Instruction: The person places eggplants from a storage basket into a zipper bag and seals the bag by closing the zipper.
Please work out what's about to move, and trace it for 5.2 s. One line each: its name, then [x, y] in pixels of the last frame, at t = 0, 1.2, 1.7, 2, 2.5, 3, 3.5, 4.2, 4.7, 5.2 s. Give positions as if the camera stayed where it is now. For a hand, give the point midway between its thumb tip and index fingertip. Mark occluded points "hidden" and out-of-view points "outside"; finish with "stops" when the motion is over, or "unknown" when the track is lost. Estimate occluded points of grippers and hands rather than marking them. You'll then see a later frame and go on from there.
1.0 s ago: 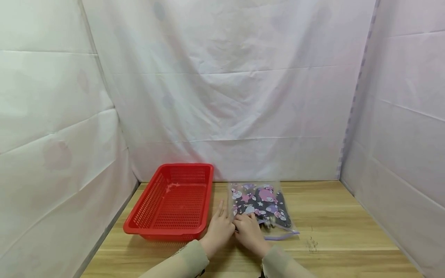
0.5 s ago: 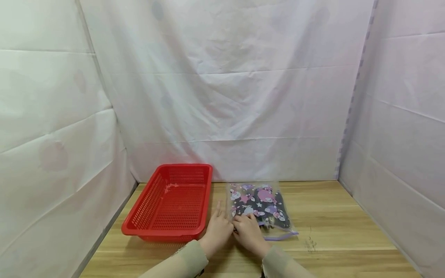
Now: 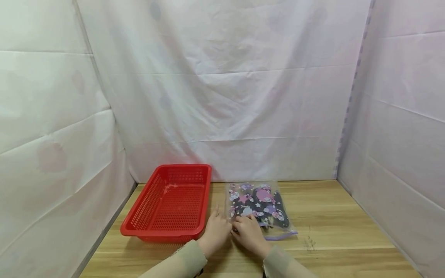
right hand: [232, 233] [232, 233] [232, 233] [234, 234] [235, 234] [237, 235] [239, 235] [242, 235] [244, 235] [246, 234]

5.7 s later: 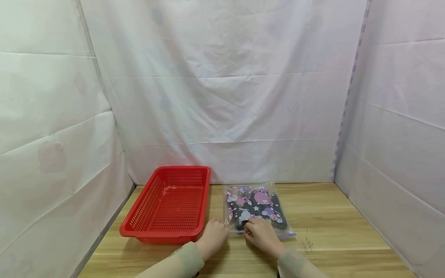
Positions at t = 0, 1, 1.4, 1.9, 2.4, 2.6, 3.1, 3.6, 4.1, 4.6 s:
right hand: [247, 235] [251, 236] [253, 236] [255, 236] [256, 236] [257, 236] [258, 236] [260, 236] [262, 236] [264, 236]

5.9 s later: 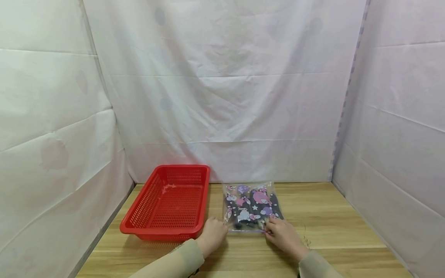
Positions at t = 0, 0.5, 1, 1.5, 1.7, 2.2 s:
right hand: [267, 236] [271, 237] [276, 237] [279, 237] [280, 237] unknown

